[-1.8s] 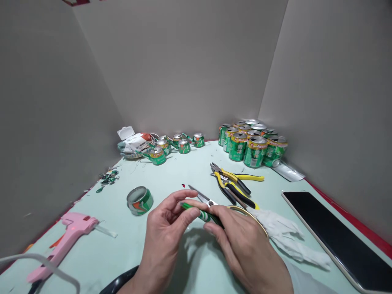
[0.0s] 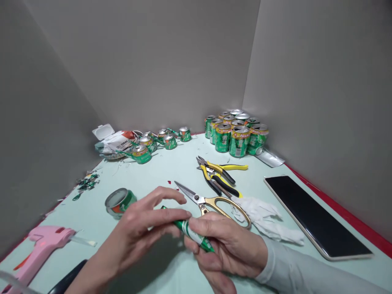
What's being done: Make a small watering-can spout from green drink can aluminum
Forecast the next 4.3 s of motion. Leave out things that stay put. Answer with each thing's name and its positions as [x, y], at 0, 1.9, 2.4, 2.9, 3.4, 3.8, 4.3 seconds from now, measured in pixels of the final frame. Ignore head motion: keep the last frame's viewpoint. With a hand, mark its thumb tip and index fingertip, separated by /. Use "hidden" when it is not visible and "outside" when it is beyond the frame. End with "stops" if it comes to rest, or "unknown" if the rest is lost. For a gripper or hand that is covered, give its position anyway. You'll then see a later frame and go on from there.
rolled green can aluminum piece: [189, 229] [203, 211] [200, 208] [199, 209] [204, 206] [197, 212] [168, 208]
gold-handled scissors: [209, 202] [209, 202] [209, 202] [209, 202] [209, 202] [209, 202] [203, 206]
right hand: [191, 220]/[189, 253] [192, 225]/[190, 201] [188, 208]/[194, 205] [197, 198]/[193, 196] [192, 208]/[193, 211] [190, 216]/[187, 217] [216, 220]/[213, 219]

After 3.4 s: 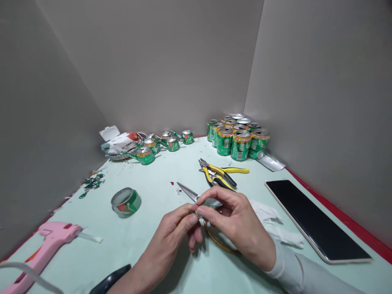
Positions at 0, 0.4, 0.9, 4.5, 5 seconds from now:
rolled green can aluminum piece: [207, 205] [201, 210] [173, 205] [166, 209] [167, 209]
gold-handled scissors: [208, 222] [208, 222] [204, 206] hidden hidden
left hand: [202, 210]/[204, 229] [200, 218]/[202, 230] [173, 206]/[178, 222] [164, 209]/[169, 220] [165, 209]/[166, 223]
right hand: [196, 206]/[196, 209] [194, 214]/[191, 214] [218, 220]/[215, 219] unknown

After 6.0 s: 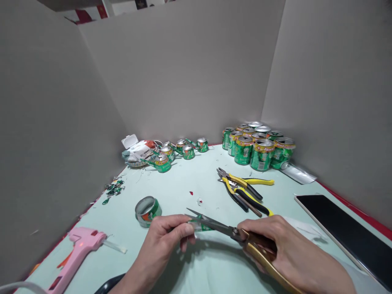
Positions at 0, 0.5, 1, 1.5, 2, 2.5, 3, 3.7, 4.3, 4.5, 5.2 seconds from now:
rolled green can aluminum piece: [197, 225] [200, 223] [207, 228] [208, 231] [212, 235] [212, 236] [213, 238] [215, 238] [211, 237] [211, 239] [206, 233]
gold-handled scissors: [241, 237] [244, 236] [248, 239] [248, 242] [249, 242] [246, 243] [246, 244] [245, 245] [247, 244] [247, 245] [248, 239]
left hand: [196, 223]/[195, 243] [200, 223]/[198, 242] [207, 227]/[204, 248] [212, 229]/[210, 250] [214, 230]/[213, 252] [213, 231]/[212, 253] [215, 235]/[212, 258] [219, 236]/[214, 263] [211, 237]/[210, 250] [210, 234]/[208, 256] [204, 229]/[203, 247]
right hand: [244, 244]/[262, 256] [244, 242]/[260, 259] [251, 263]/[266, 260] [251, 267]/[265, 263] [252, 254]/[262, 264] [250, 263]/[261, 263] [260, 262]/[260, 263] [275, 261]/[259, 262] [251, 270]/[256, 259] [252, 260]/[259, 264] [250, 264]/[264, 257]

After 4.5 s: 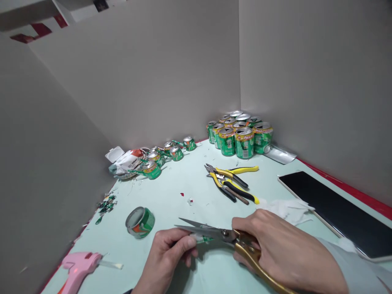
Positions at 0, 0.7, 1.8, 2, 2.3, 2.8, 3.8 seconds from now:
rolled green can aluminum piece: [200, 238] [194, 234] [194, 236] [200, 241] [195, 230] [194, 230] [208, 242]
gold-handled scissors: [234, 237] [233, 231] [236, 235] [236, 238] [237, 213] [222, 205] [212, 214]
left hand: [197, 234]/[198, 255] [191, 231]/[192, 249] [189, 231]/[190, 252] [196, 235]/[199, 250] [191, 231]/[196, 233] [187, 238]/[195, 228] [210, 248]/[217, 269]
right hand: [240, 250]/[247, 252] [236, 255]/[248, 246] [242, 246]/[246, 251] [245, 243]/[249, 253] [237, 224]/[251, 230] [209, 231]/[217, 227] [213, 252]/[205, 227]

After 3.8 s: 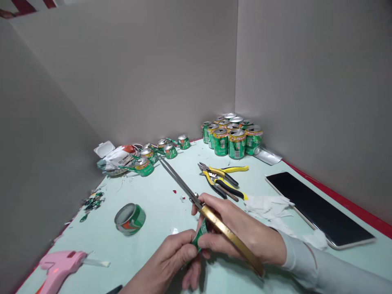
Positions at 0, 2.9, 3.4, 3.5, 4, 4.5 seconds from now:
rolled green can aluminum piece: [199, 236] [161, 217] [169, 216] [169, 217] [166, 227] [173, 232]
gold-handled scissors: [204, 210] [196, 226] [196, 226] [199, 222] [210, 210] [207, 212]
left hand: [201, 241]/[206, 262] [166, 219]/[175, 232] [171, 218]/[181, 234] [170, 219]/[180, 235] [166, 226]/[174, 235] [173, 235]/[182, 250]
right hand: [204, 245]/[197, 222] [199, 234]/[198, 244] [199, 231]/[203, 245] [201, 226]/[205, 238] [202, 227]/[201, 215] [197, 238]/[195, 223]

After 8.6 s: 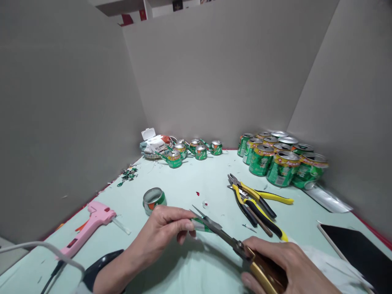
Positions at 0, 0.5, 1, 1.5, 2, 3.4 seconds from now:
rolled green can aluminum piece: [201, 225] [210, 236] [214, 238] [215, 243] [217, 246] [197, 219]
gold-handled scissors: hidden hidden [250, 257] [249, 259] [249, 259] [250, 243]
left hand: [198, 222]/[200, 238] [207, 232]/[207, 248] [213, 235]/[212, 251] [215, 239]/[215, 257] [217, 243]/[217, 263] [195, 221]/[194, 212]

